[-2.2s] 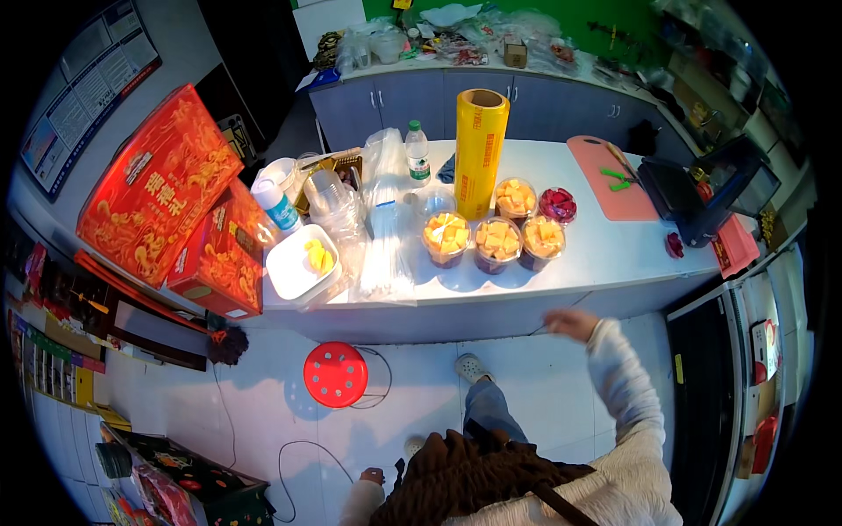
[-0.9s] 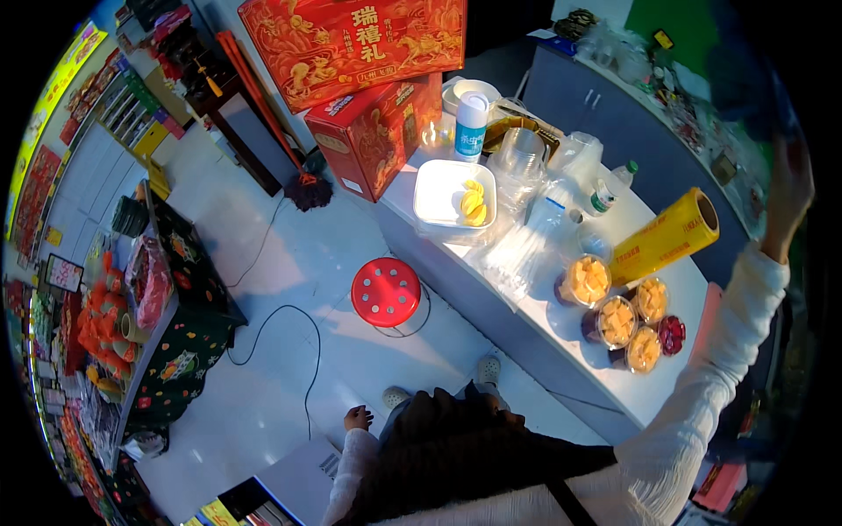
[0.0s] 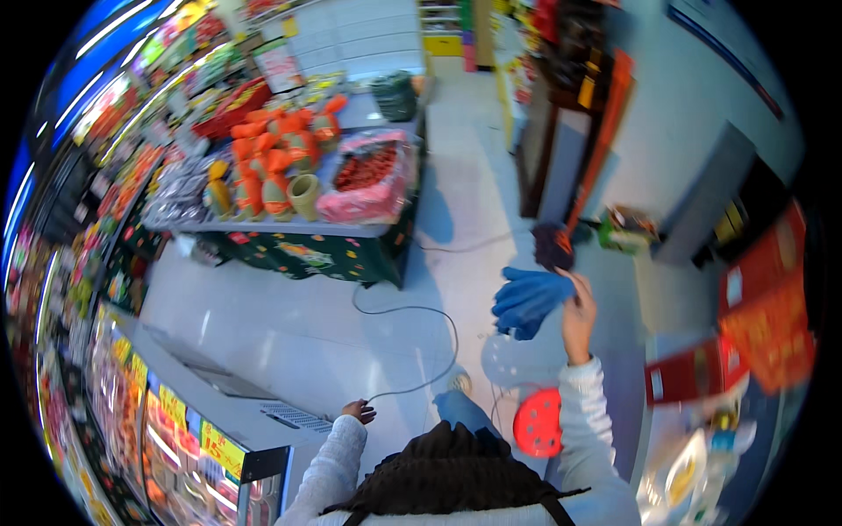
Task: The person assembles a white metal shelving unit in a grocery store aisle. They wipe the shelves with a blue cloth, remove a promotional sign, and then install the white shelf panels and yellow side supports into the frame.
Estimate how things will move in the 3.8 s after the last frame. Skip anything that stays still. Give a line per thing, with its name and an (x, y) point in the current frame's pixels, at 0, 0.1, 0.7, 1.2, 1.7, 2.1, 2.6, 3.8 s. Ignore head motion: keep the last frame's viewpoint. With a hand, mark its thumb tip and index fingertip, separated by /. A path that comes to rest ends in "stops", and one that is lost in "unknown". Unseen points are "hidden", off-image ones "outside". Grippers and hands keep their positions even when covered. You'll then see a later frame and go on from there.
blue cloth: (529, 301) (522, 254) (444, 177) (483, 123) (473, 70) (460, 28) (456, 19) outside
left hand: (364, 397)/(368, 400) (360, 390)/(363, 393) (456, 201)/(438, 180) (484, 128)/(484, 119) (458, 74)/(455, 69) (452, 53)/(448, 51) (438, 49)/(433, 48) (388, 46)/(386, 45)
right hand: (572, 293)/(565, 273) (557, 260)/(550, 243) (467, 159)/(452, 154) (494, 108)/(489, 117) (484, 59)/(470, 63) (457, 28)/(456, 29) (451, 17)/(451, 18) outside

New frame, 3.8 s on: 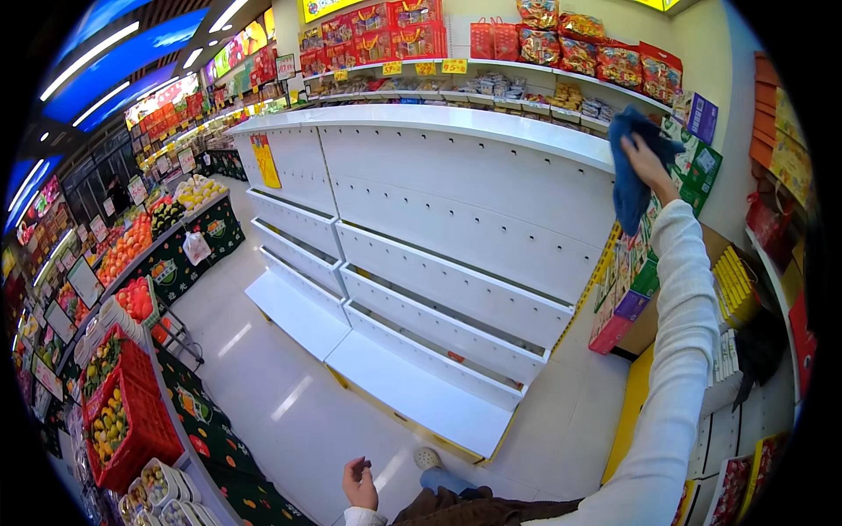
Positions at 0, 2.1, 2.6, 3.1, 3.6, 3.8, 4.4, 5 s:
blue cloth: (634, 164) (523, 140) (500, 135) (284, 132) (377, 117) (365, 116) (248, 125) (303, 127)
left hand: (366, 469)/(363, 460) (331, 330)/(334, 328) (314, 332)/(318, 331) (253, 299)/(256, 297) (246, 294)/(249, 292) (251, 290)/(254, 288) (213, 282)/(216, 281) (221, 262)/(223, 261)
right hand: (623, 137)/(632, 133) (564, 170)/(578, 180) (479, 116)/(505, 125) (278, 123)/(292, 119) (366, 110)/(389, 106) (353, 107)/(372, 105) (241, 124)/(248, 121) (298, 117)/(308, 112)

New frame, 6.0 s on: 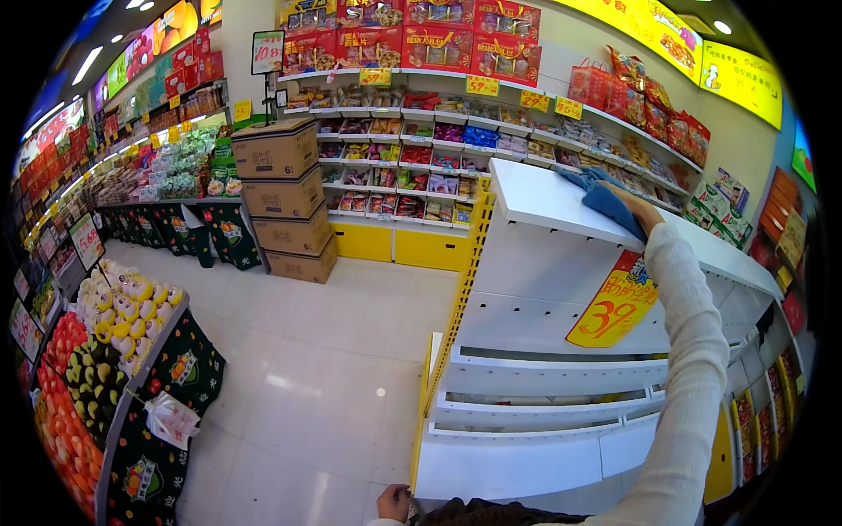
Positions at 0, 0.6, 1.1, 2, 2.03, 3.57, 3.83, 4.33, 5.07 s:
blue cloth: (605, 197) (528, 252) (675, 314) (683, 295) (683, 294) (713, 294) (710, 290) (711, 296) (718, 288)
white metal shelf board: (585, 208) (585, 208) (635, 230) (613, 221) (612, 221) (640, 222) (635, 217) (640, 224) (649, 215)
left hand: (401, 490)/(405, 488) (439, 413)/(441, 404) (495, 193)/(487, 194) (503, 198)/(478, 191) (501, 198)/(476, 191) (433, 162)/(433, 160) (423, 158)/(420, 156) (439, 162)/(435, 160) (440, 165)/(438, 161)
right hand: (592, 188)/(587, 180) (565, 265)/(543, 254) (708, 272)/(690, 276) (709, 255)/(693, 252) (709, 255)/(693, 252) (736, 260)/(728, 263) (732, 260)/(727, 260) (734, 265)/(725, 263) (737, 257)/(729, 259)

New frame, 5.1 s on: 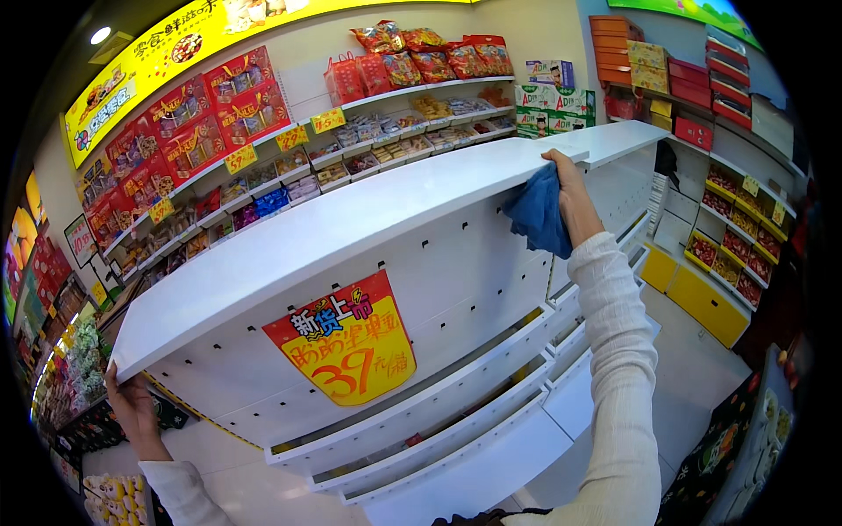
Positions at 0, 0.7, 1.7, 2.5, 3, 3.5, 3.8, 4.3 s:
blue cloth: (539, 210) (506, 193) (486, 272) outside outside outside outside outside
white metal shelf board: (329, 230) (381, 175) (255, 325) hidden hidden hidden hidden hidden
left hand: (112, 369)/(116, 360) (109, 350)/(113, 345) outside unknown
right hand: (543, 152)/(535, 162) (525, 130)/(517, 134) (509, 150)/(473, 143) outside outside outside outside outside

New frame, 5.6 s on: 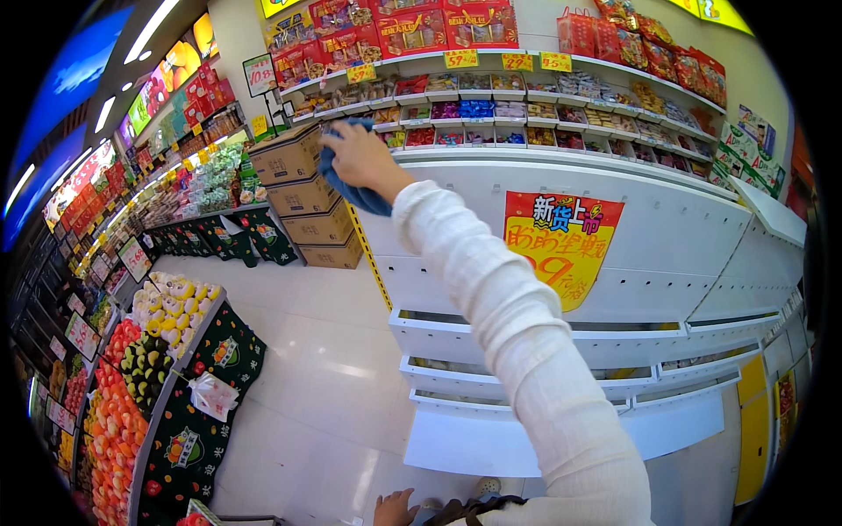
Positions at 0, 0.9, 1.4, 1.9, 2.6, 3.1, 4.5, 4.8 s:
blue cloth: (347, 168) (692, 197) (734, 215) (510, 176) (633, 374) (724, 256) (709, 259) (710, 254)
left hand: (420, 507)/(411, 489) (456, 474)/(452, 457) (495, 487)/(486, 474) (487, 474)/(482, 458) (435, 374)/(428, 350) (459, 151)/(443, 162) (437, 157)/(427, 164) (445, 141)/(429, 170)
right hand: (338, 149)/(330, 133) (702, 177)/(693, 167) (739, 191)/(734, 182) (502, 151)/(486, 136) (642, 333)/(639, 323) (713, 214)/(711, 190) (710, 207)/(707, 192) (712, 205)/(709, 195)

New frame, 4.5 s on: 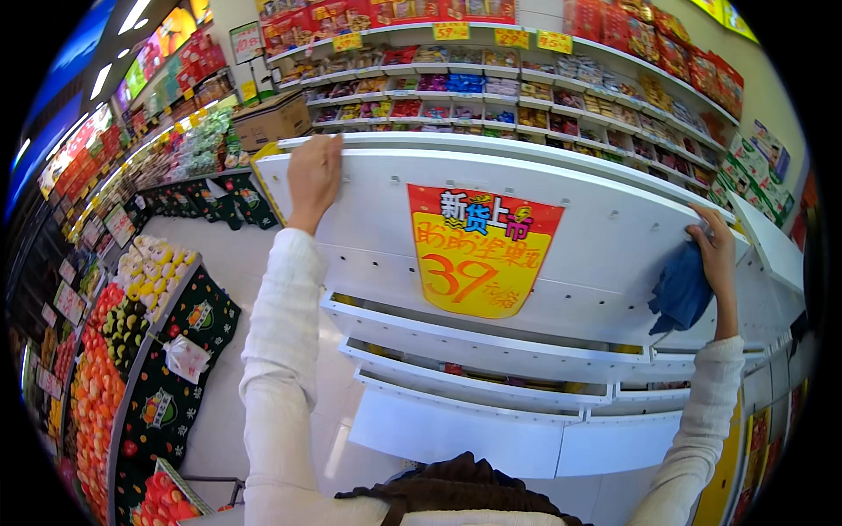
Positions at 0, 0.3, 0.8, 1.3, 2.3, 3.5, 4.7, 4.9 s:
blue cloth: (682, 289) (680, 287) (680, 282) (646, 297) (282, 286) (521, 449) (514, 435) (514, 435)
left hand: (340, 144)/(335, 150) (355, 125)/(343, 155) (354, 128)/(344, 159) (273, 165)/(261, 153) (320, 269)/(306, 235) (350, 356)/(356, 355) (336, 140)/(319, 158) (338, 139)/(317, 160)
right hand: (693, 227)/(693, 206) (699, 224)/(697, 211) (705, 230)/(703, 218) (708, 241)/(715, 215) (365, 299)/(369, 276) (525, 439)/(534, 438) (636, 172)/(648, 203) (643, 171)/(649, 203)

